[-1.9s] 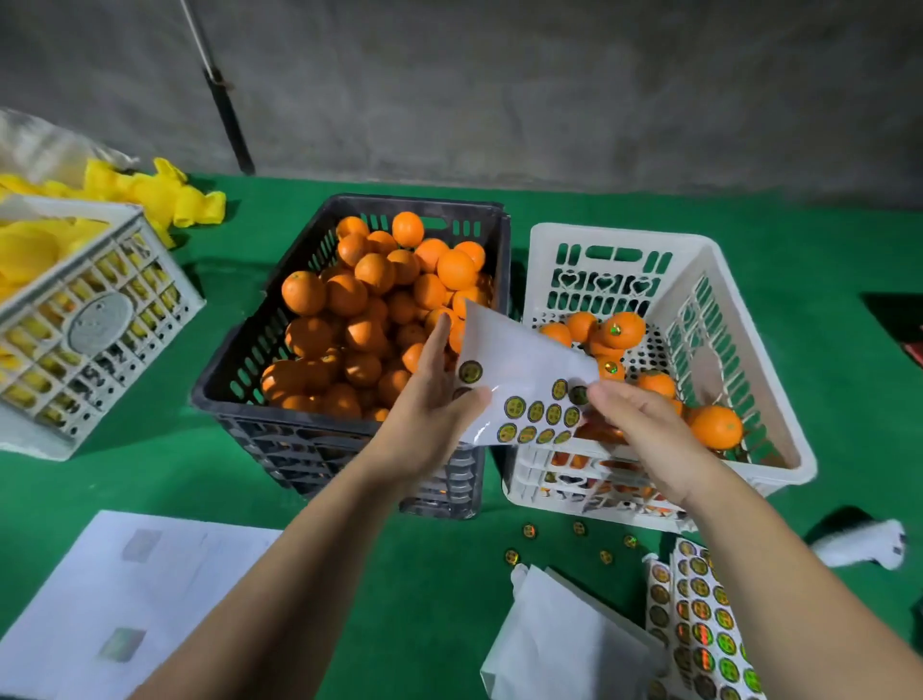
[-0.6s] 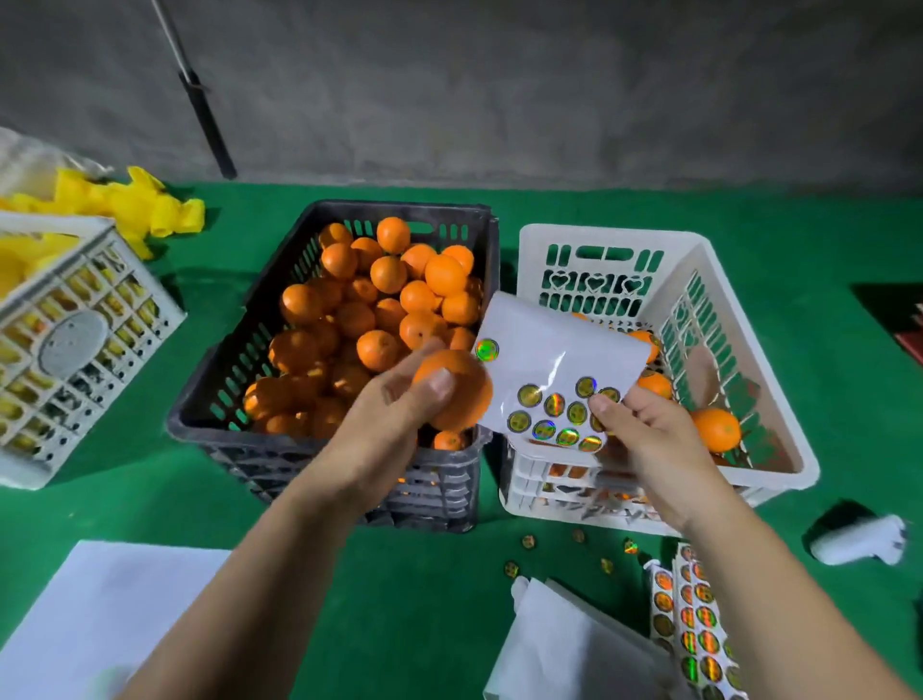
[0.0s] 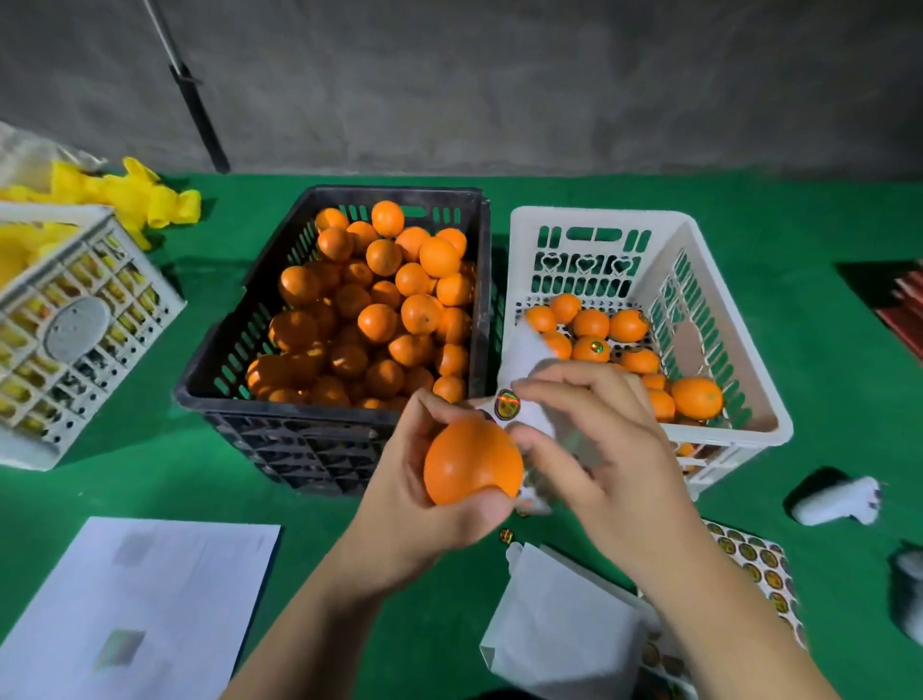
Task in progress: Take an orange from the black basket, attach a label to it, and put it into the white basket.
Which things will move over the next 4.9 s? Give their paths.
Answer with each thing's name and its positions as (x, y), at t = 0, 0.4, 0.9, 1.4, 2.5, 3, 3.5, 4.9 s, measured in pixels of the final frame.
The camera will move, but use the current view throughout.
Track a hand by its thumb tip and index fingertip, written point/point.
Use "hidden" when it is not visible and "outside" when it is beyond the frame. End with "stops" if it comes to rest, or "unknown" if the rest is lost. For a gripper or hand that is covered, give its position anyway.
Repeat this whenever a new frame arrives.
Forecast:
white sticker sheet: (528, 397) (563, 462) (567, 518) (576, 544) (563, 570) (560, 541) (555, 563) (529, 330)
orange: (473, 465) (510, 498) (498, 503) (506, 524) (511, 516) (508, 506) (507, 492) hidden
round holographic sticker: (506, 404) (542, 444) (538, 450) (542, 473) (544, 468) (567, 418) hidden hidden
left hand: (506, 485)/(471, 425) (561, 553)/(514, 449) (541, 559)/(503, 455) (543, 587)/(513, 480) (553, 574)/(519, 479) (555, 565)/(518, 465) (552, 520)/(520, 483) (476, 357)/(471, 358)
right hand: (518, 428)/(518, 390) (550, 460)/(545, 431) (544, 473)/(534, 452) (545, 493)/(538, 482) (545, 491)/(550, 460) (591, 444)/(579, 440) (508, 550)/(521, 447) (539, 351)/(537, 336)

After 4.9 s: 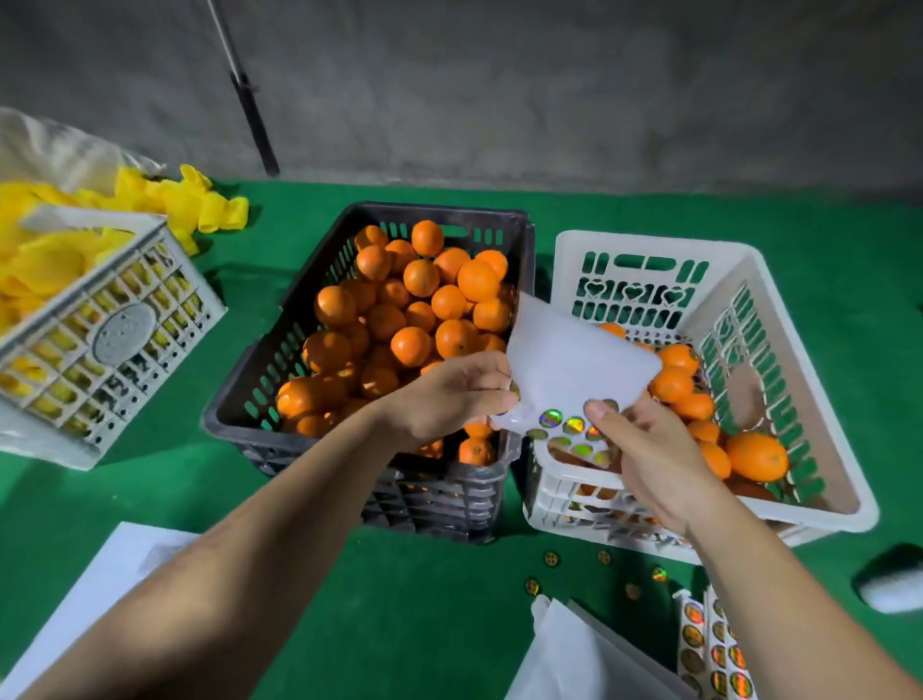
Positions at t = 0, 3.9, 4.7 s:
white sticker sheet: (573, 378) (551, 505) (588, 508)
orange: (411, 346) (457, 556) (475, 513)
left hand: (513, 403)/(507, 401) (483, 596)/(528, 501) (511, 491)/(527, 435)
right hand: (584, 405)/(581, 383) (629, 563)/(639, 543) (684, 490)/(690, 492)

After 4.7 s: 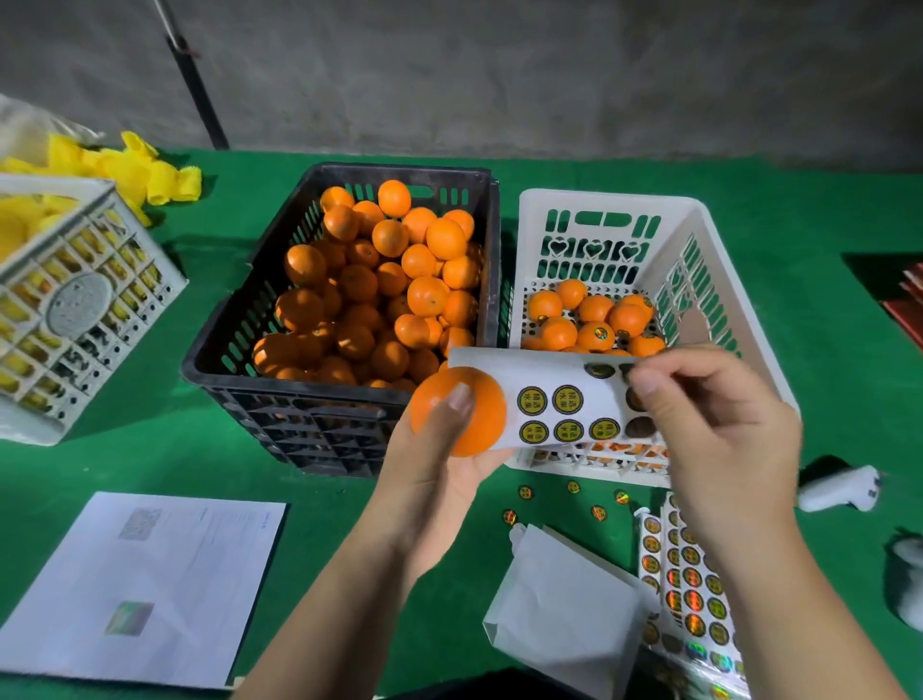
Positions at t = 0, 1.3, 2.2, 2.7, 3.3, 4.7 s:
white sticker sheet: (555, 398) (530, 352) (537, 345) (543, 340) (543, 350) (534, 437)
orange: (457, 411) (523, 419) hidden hidden hidden hidden
orange: (427, 296) (427, 296) (434, 283) (449, 316) (482, 391) (486, 433)
left hand: (488, 380)/(500, 352) (444, 361)/(463, 362) (447, 296)/(445, 270) (448, 316)/(437, 276) (515, 429)/(494, 359) (514, 466)/(497, 388)
right hand: (635, 374)/(639, 372) (522, 431)/(535, 396) (563, 356)/(565, 328) (573, 350)/(575, 323) (569, 367)/(571, 330) (563, 441)/(568, 493)

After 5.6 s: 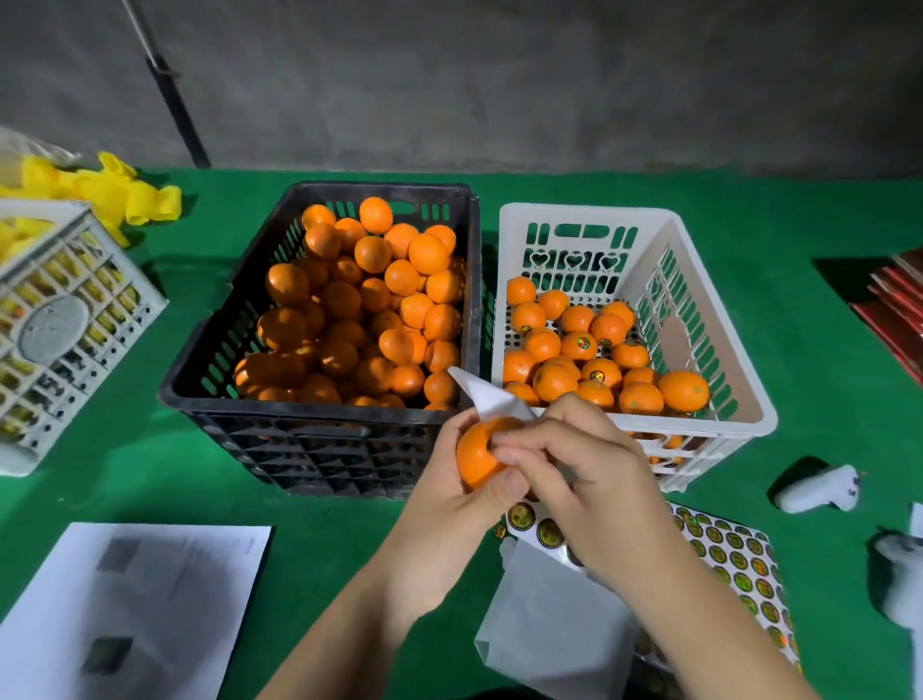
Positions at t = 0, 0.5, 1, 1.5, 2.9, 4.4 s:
white sticker sheet: (516, 469) (529, 516) (483, 500) (501, 482) (508, 345) (524, 390)
orange: (490, 455) (515, 455) (581, 342) (593, 359) hidden hidden
orange: (397, 345) (397, 345) (397, 345) (397, 345) (401, 340) (466, 449)
left hand: (535, 470)/(504, 414) (504, 417)/(528, 415) (440, 416)/(463, 411) (461, 408)/(483, 396) (402, 353)/(416, 318) (516, 487)/(464, 387)
right hand: (509, 451)/(495, 434) (499, 506)/(510, 404) (565, 383)/(588, 303) (595, 378)/(586, 338) (535, 352)/(526, 340) (574, 426)/(593, 369)

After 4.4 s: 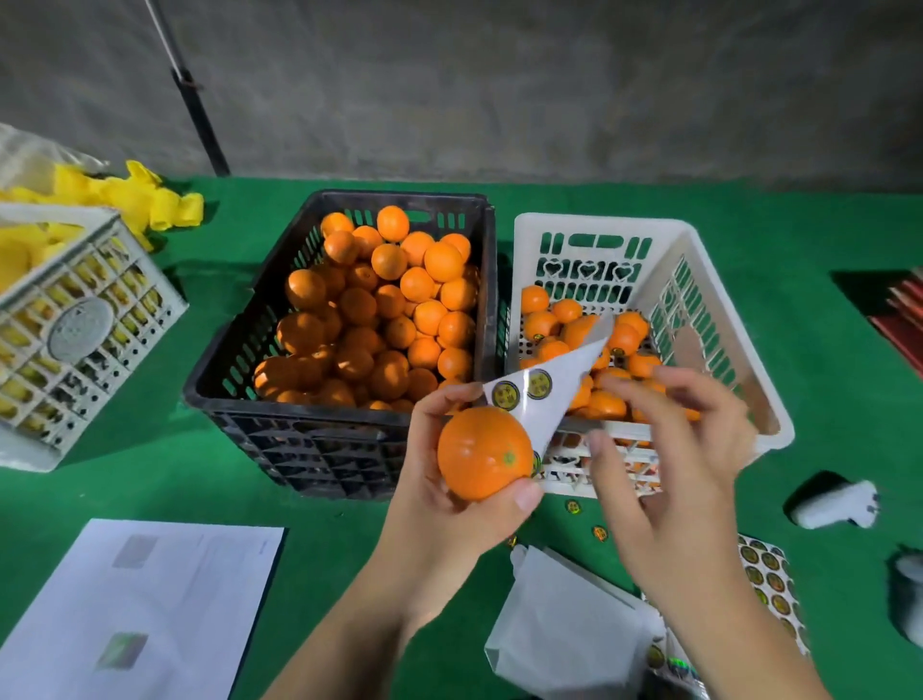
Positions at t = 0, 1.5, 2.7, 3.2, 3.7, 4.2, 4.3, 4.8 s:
white sticker sheet: (542, 397) (546, 565) (558, 590) (566, 498) (506, 418) (512, 393) (511, 390) (512, 398)
orange: (485, 453) (484, 498) (530, 491) (573, 368) (656, 336) stops
orange: (306, 289) (306, 289) (306, 289) (306, 289) (306, 289) (304, 284) (305, 285) (434, 319)
round holographic sticker: (539, 384) (571, 449) hidden hidden hidden hidden hidden hidden
round holographic sticker: (505, 394) (534, 460) hidden (516, 438) (499, 346) (537, 325) stops
left hand: (534, 492)/(482, 393) (521, 543)/(515, 451) (529, 462)/(548, 425) (537, 502)/(554, 450) (472, 381)/(481, 366) (314, 338)/(319, 290) (312, 341)/(318, 291) (440, 320)/(437, 299)
right hand: (591, 433)/(610, 377) (587, 434)/(575, 447) (523, 541)/(504, 421) (552, 397)/(580, 322) (534, 391)/(522, 396) (561, 376)/(545, 369) (562, 375)/(546, 366) (565, 382)/(548, 376)

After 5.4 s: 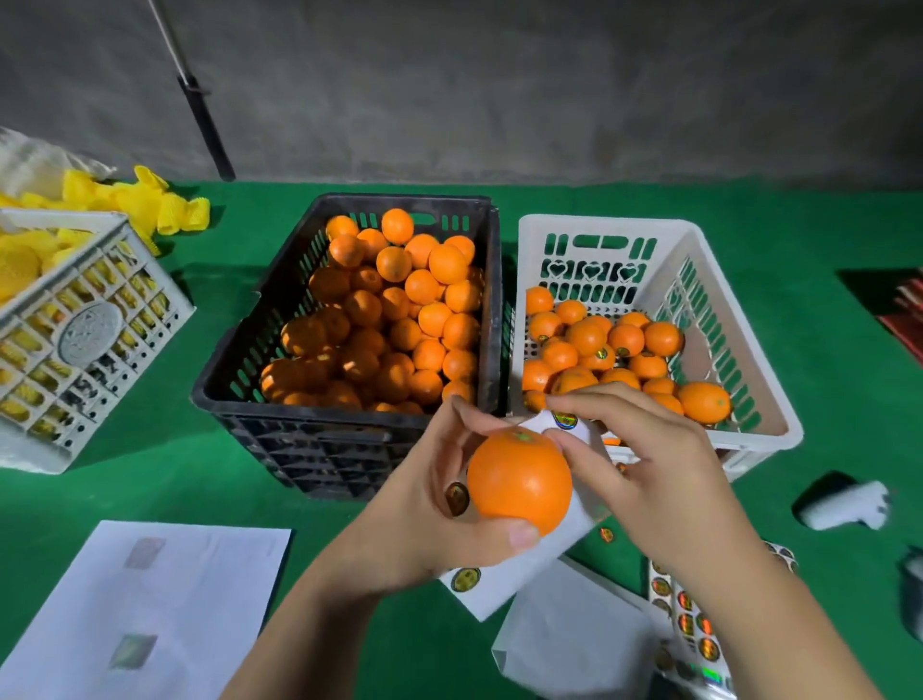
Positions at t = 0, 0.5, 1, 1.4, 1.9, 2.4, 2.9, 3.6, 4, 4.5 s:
white sticker sheet: (526, 527) (534, 466) (549, 464) (475, 474) (505, 402) (543, 382) (510, 369) (528, 376) (536, 384) (490, 502)
orange: (518, 482) (501, 417) (586, 346) (454, 300) (586, 311) hidden hidden hidden hidden hidden
orange: hidden hidden hidden hidden hidden hidden hidden (390, 306) (449, 372) (483, 439)
round holographic sticker: (565, 419) (623, 363) (568, 381) (508, 352) hidden hidden hidden hidden hidden hidden
left hand: (531, 526)/(505, 441) (540, 484)/(514, 405) (572, 414)/(533, 377) (517, 399)/(500, 354) (495, 398)/(506, 373) (498, 366)/(496, 359) (418, 403)/(397, 395) (376, 294)/(411, 298) (456, 396)/(471, 367) (492, 486)/(497, 412)
right hand: (548, 434)/(548, 399) (629, 367)/(615, 356) (582, 401)/(571, 369) (502, 413)/(518, 338) (595, 364)/(618, 293) (574, 389)/(562, 361) (540, 369)/(534, 345) (566, 389)/(557, 360) (558, 415)/(610, 371) (538, 430)/(528, 407)

